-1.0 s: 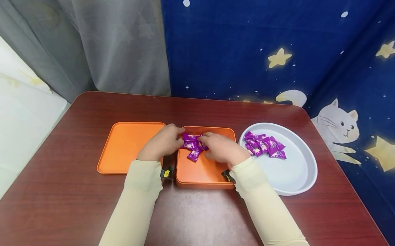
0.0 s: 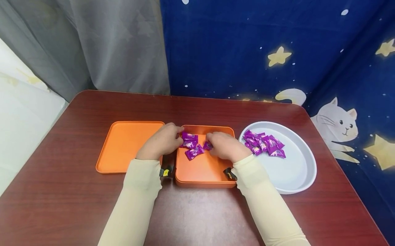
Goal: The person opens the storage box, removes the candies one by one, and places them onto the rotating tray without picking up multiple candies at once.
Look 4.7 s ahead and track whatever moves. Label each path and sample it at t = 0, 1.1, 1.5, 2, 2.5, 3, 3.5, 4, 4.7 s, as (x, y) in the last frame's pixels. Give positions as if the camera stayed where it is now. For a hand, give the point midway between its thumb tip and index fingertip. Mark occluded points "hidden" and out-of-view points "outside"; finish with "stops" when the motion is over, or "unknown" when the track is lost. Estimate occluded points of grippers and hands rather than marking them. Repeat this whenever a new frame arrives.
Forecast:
purple wrapped candy: (207, 146) (209, 146) (210, 145) (211, 144) (214, 140) (231, 132) (248, 129) (265, 130) (273, 135)
right hand: (205, 148) (205, 148) (205, 146) (205, 145) (208, 142) (225, 133) (242, 130) (259, 132) (266, 137)

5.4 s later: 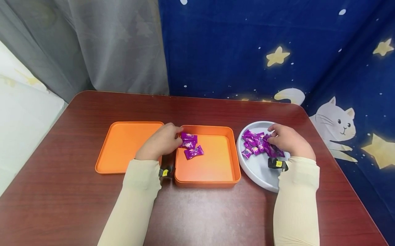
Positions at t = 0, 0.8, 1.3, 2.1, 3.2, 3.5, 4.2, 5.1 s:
purple wrapped candy: (272, 135) (266, 130) stops
right hand: (265, 137) (257, 134) (244, 131) (214, 135) (192, 151) (192, 154) (201, 154) (197, 154)

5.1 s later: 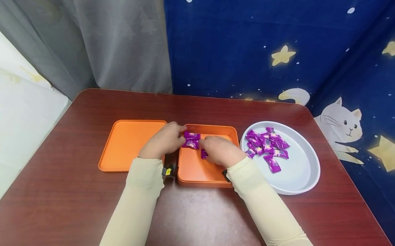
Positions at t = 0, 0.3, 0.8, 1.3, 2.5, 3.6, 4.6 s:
purple wrapped candy: (204, 154) (205, 155) (206, 151) (205, 149) (205, 145) (216, 137) (261, 130)
right hand: (200, 154) (201, 155) (201, 150) (201, 151) (199, 146) (211, 138) (256, 131)

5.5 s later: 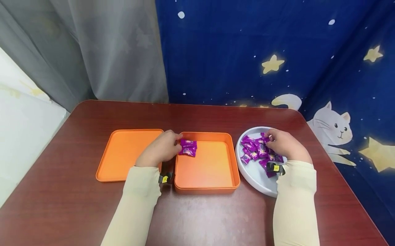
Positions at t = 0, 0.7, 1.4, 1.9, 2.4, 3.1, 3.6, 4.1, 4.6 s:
right hand: (262, 142) (261, 140) (242, 131) (208, 138) (189, 144) (182, 153) (183, 158) (184, 160) (186, 160)

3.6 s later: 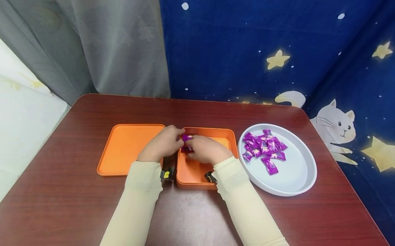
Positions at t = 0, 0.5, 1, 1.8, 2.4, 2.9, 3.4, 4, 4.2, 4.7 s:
purple wrapped candy: (186, 149) (188, 153) (190, 154) (194, 149) (202, 143) (216, 139) (232, 134) (250, 134) stops
right hand: (184, 154) (186, 157) (188, 156) (190, 149) (197, 147) (211, 142) (226, 136) (246, 135) (248, 136) (248, 137)

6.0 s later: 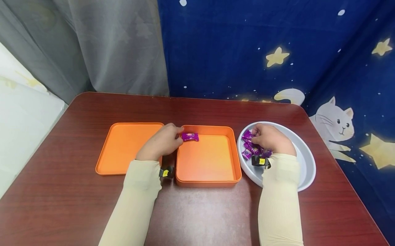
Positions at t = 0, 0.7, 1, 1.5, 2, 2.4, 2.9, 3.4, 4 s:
purple wrapped candy: (190, 137) (190, 137) (190, 137) (190, 137) (190, 137) (190, 137) (184, 136) (188, 144) (190, 146)
right hand: (250, 139) (245, 129) (237, 125) (215, 126) (195, 137) (188, 138) (184, 142) (187, 145) (187, 146)

